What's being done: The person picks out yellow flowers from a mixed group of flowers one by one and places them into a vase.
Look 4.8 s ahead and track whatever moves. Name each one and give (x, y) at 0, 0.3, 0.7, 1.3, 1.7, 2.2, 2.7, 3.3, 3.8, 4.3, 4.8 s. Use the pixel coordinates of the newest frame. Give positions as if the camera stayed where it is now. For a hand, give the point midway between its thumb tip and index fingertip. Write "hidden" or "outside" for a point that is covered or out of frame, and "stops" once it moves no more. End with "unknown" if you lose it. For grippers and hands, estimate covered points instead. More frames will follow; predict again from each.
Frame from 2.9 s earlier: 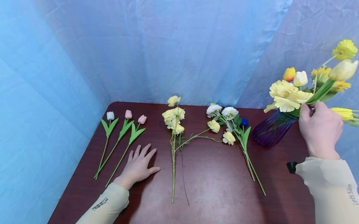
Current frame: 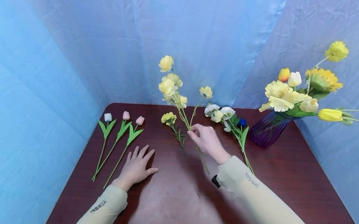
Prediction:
branched yellow rose stem: (177, 98) (171, 93) (167, 91) (192, 95) (211, 86) (282, 49) (324, 70) (322, 52) (308, 58) (307, 62) (307, 62)
right hand: (190, 132) (197, 125) (210, 115) (241, 106) (253, 102) (283, 96) (305, 100) (298, 94) (288, 103) (251, 121) (205, 139)

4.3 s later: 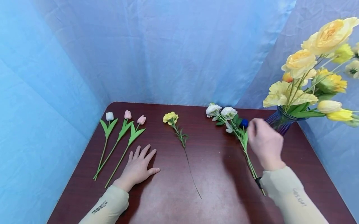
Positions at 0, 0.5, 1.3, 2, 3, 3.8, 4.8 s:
yellow carnation: (175, 126) (175, 126) (176, 126) (178, 122) (193, 98) (227, 84) hidden
right hand: (254, 121) (207, 139) (191, 148) (202, 141) (245, 102) (273, 91) unknown

